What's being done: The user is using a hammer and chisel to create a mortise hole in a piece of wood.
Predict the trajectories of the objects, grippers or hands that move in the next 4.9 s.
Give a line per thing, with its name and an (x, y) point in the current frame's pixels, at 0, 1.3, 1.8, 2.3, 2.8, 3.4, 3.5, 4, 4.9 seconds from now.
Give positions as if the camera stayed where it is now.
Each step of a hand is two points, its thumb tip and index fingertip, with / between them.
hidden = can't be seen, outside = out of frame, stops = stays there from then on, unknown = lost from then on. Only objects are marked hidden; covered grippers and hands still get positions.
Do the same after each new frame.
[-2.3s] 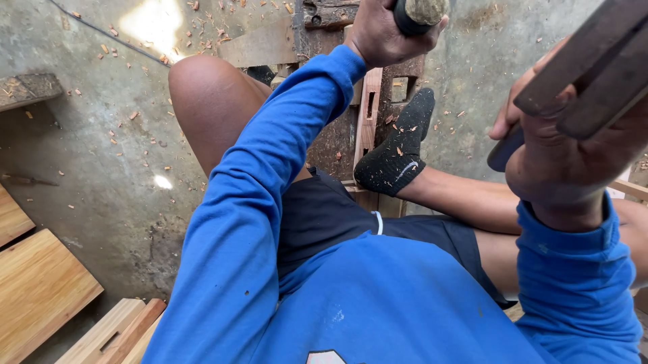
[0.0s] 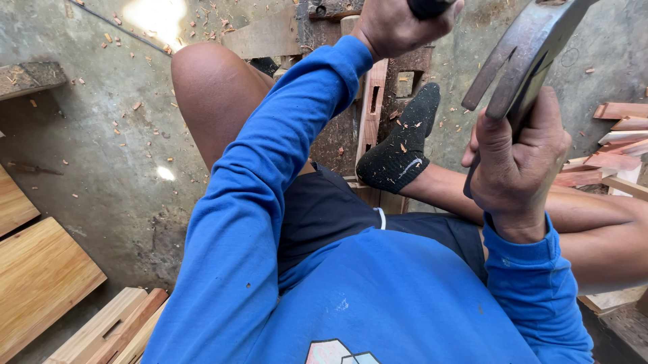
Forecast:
claw hammer: (526, 76) (476, 62) (469, 121) (462, 114) stops
chisel with black-wrapped handle: (427, 6) outside outside outside outside (373, 16) stops
left hand: (457, 19)/(450, 10) outside outside outside (413, 7)/outside (414, 25)/(395, 7) stops
right hand: (490, 107)/(491, 112) (445, 104)/(459, 106) (461, 131)/(449, 139) (449, 128)/(438, 136) stops

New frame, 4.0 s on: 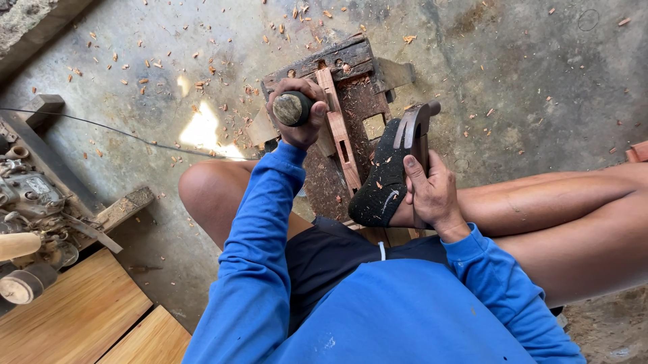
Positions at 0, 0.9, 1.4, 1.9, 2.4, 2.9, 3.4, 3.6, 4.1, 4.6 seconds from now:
claw hammer: (416, 142) (415, 141) (412, 142) (497, 172) (463, 140) (420, 151) (416, 145) (417, 145) (416, 144) (409, 143)
chisel with black-wrapped handle: (294, 109) (294, 108) (308, 108) (318, 101) (332, 97) (289, 78) (297, 93) (299, 95) (296, 98) (309, 99)
left hand: (324, 102)/(310, 93) (325, 99)/(311, 92) (336, 99)/(323, 93) (344, 93)/(333, 87) (355, 94)/(343, 82) (320, 68)/(307, 59) (325, 84)/(314, 77) (327, 87)/(317, 81) (325, 90)/(312, 82) (335, 92)/(327, 86)
right hand: (407, 158)/(407, 166) (406, 158)/(406, 167) (402, 160)/(404, 168) (401, 180)/(418, 149) (359, 160)/(385, 138) (407, 172)/(410, 172) (406, 165)/(410, 170) (407, 164)/(410, 169) (405, 165)/(410, 173) (399, 166)/(409, 175)

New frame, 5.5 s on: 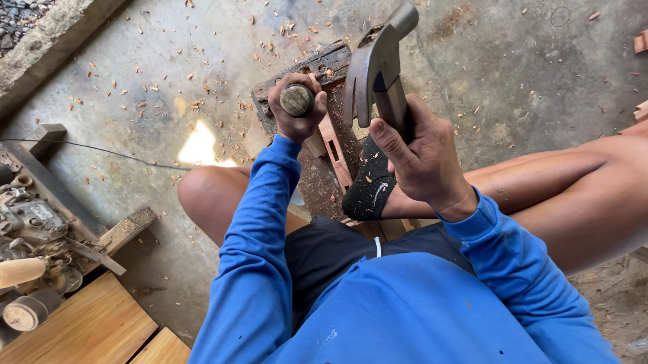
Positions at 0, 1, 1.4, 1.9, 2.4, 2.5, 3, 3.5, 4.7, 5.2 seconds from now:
claw hammer: (385, 81) (424, 124) (429, 121) (426, 121) (423, 120) (422, 119) (427, 129) (415, 128) (395, 136) (355, 147)
chisel with black-wrapped handle: (297, 101) (260, 82) (266, 76) (268, 71) (276, 68) (278, 67) (345, 50) (328, 87) stops
chisel with bare wooden handle: (315, 145) (315, 145) (315, 145) (315, 145) (315, 145) (315, 145) (315, 145) (290, 125) (235, 81) (178, 91)
left hand: (323, 93)/(313, 88) (295, 64)/(280, 58) (298, 66)/(285, 61) (302, 62)/(288, 57) (311, 60)/(299, 56) (314, 63)/(300, 47) (359, 55)/(335, 29) (307, 110)/(273, 107) (290, 65)/(272, 66) (244, 55)/(239, 58)
right hand: (374, 123)/(383, 126) (409, 148)/(411, 149) (417, 139)/(418, 149) (413, 138)/(416, 149) (410, 137)/(415, 149) (411, 136)/(415, 149) (414, 142)/(418, 153) (406, 145)/(408, 155) (390, 148)/(400, 155) (367, 151)/(363, 136)

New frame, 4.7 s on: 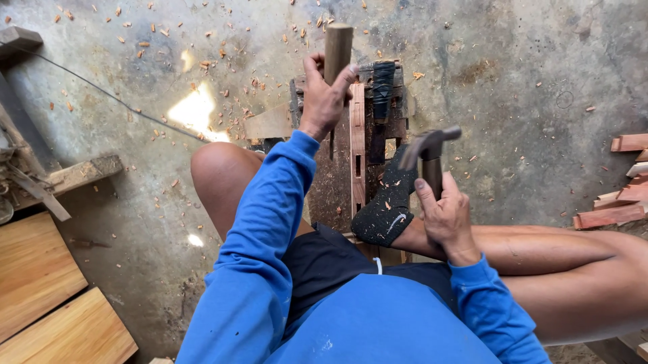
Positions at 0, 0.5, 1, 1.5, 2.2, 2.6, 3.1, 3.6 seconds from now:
claw hammer: (430, 167) (386, 164) (384, 157) (423, 140) (432, 122) (441, 70) (473, 17) (363, 20)
chisel with bare wooden handle: (335, 71) (283, 59) (289, 56) (311, 60) (354, 53) (357, 52) (355, 45) (342, 50)
left hand: (353, 63)/(329, 56) (313, 37)/(299, 36) (318, 32)/(309, 32) (341, 38)/(329, 28) (391, 58)/(382, 49) (392, 62)/(383, 55) (389, 62)/(382, 53) (379, 62)/(375, 48)
right hand: (424, 178)/(427, 185) (398, 172)/(398, 157) (394, 169)/(401, 157) (409, 160)/(415, 165) (422, 140)/(415, 143) (437, 96)/(420, 96) (456, 24)/outside (368, 37)/(394, 6)

